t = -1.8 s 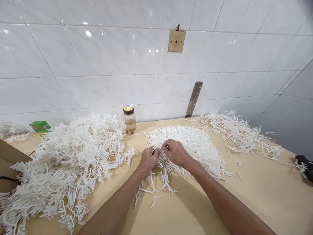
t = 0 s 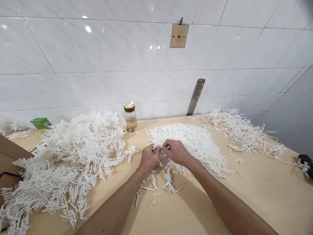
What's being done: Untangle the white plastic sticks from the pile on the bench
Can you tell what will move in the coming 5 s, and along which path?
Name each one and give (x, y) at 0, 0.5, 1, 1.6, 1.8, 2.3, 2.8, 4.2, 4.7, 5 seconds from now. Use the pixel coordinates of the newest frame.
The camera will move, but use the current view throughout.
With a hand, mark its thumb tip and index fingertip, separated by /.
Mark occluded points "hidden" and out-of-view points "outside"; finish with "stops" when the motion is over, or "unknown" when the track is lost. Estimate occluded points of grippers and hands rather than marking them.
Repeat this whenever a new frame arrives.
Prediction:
left hand: (160, 148)/(158, 153) (160, 149)/(159, 153) (164, 151)/(161, 154) (160, 147)/(159, 149) (160, 148)/(159, 151) (162, 146)/(160, 151) (161, 146)/(159, 150) (157, 144)/(154, 150) (159, 143)/(156, 147) (159, 143)/(156, 148)
right hand: (165, 147)/(164, 150) (162, 148)/(163, 149) (166, 147)/(165, 150) (167, 139)/(166, 141) (162, 147)/(163, 146) (164, 144)/(165, 148) (164, 142)/(165, 146) (159, 148)/(159, 152) (166, 142)/(166, 143) (165, 141)/(164, 143)

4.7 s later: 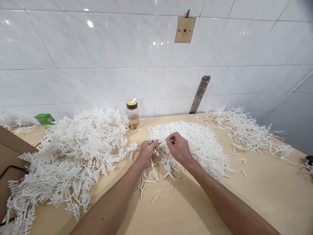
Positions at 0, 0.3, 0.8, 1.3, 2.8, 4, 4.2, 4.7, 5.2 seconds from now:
left hand: (161, 140)/(158, 144) (162, 140)/(158, 145) (162, 141)/(160, 146) (161, 142)/(157, 146) (169, 149)/(164, 151) (163, 141)/(162, 145) (162, 141)/(160, 146) (161, 140)/(159, 145) (159, 139)/(156, 143)
right hand: (168, 139)/(169, 140) (167, 138)/(166, 140) (164, 142)/(163, 145) (163, 139)/(164, 141) (165, 144)/(168, 146) (165, 141)/(168, 145) (165, 141)/(168, 145) (163, 141)/(166, 145) (162, 141)/(163, 143)

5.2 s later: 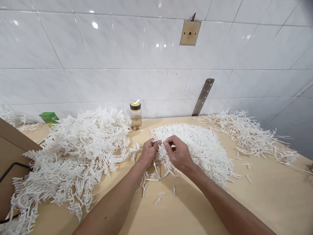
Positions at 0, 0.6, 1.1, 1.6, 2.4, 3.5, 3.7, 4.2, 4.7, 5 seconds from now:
left hand: (163, 140)/(159, 145) (167, 143)/(163, 147) (167, 143)/(162, 149) (165, 144)/(160, 150) (166, 143)/(164, 148) (165, 142)/(163, 146) (164, 141)/(162, 146) (164, 142)/(162, 149) (160, 141)/(158, 148) (167, 144)/(167, 149)
right hand: (167, 143)/(167, 145) (169, 141)/(168, 143) (169, 142)/(170, 148) (164, 148)/(165, 153) (169, 140)/(170, 143) (166, 142)/(167, 147) (166, 143)/(166, 147) (166, 145)/(165, 149) (162, 148)/(162, 152) (173, 139)/(174, 140)

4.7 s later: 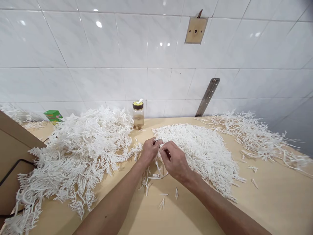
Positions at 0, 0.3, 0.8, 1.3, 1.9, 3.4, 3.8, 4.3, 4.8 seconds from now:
white branched plastic sprig: (159, 163) (164, 163) (165, 166) (166, 162) (167, 161) (165, 164) (164, 164) (162, 164) (165, 161)
left hand: (163, 142)/(160, 148) (170, 145)/(170, 151) (178, 153)/(170, 159) (172, 145)/(169, 148) (173, 146)/(171, 149) (168, 145)/(164, 151) (165, 145)/(162, 151) (161, 145)/(159, 151) (168, 144)/(163, 151)
right hand: (165, 150)/(164, 154) (176, 141)/(177, 141) (172, 146)/(171, 148) (175, 142)/(175, 145) (174, 141)/(175, 143) (172, 147)/(171, 150) (170, 148)/(171, 152) (165, 151)/(167, 155) (174, 143)/(174, 144)

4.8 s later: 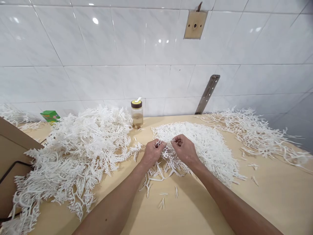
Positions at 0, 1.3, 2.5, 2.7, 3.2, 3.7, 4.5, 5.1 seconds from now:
white branched plastic sprig: (164, 160) (165, 159) (164, 161) (162, 162) (163, 162) (163, 163) (161, 155) (161, 155)
left hand: (167, 143)/(163, 149) (169, 144)/(166, 147) (164, 147)/(162, 151) (165, 147)/(161, 151) (170, 144)/(165, 151) (173, 147)/(167, 153) (161, 136)/(159, 142) (151, 130)/(159, 139)
right hand: (173, 142)/(174, 142) (170, 142)/(169, 146) (169, 144)/(168, 148) (166, 146)/(165, 150) (172, 142)/(170, 139) (170, 144)/(169, 148) (172, 139)/(170, 144) (170, 140)/(172, 147)

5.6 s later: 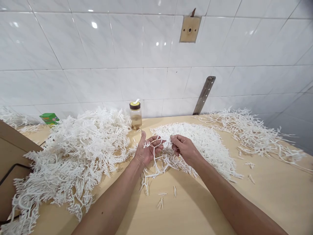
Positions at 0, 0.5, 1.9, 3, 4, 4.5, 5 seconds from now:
left hand: (143, 130)/(158, 138) (141, 130)/(159, 137) (158, 141)/(157, 135) (161, 140)/(158, 141) (161, 139)/(158, 144) (162, 140)/(159, 145) (163, 141)/(159, 146)
right hand: (170, 137)/(173, 144) (170, 137)/(172, 142) (167, 139)/(169, 141) (164, 144)/(165, 143) (166, 142)/(166, 145) stops

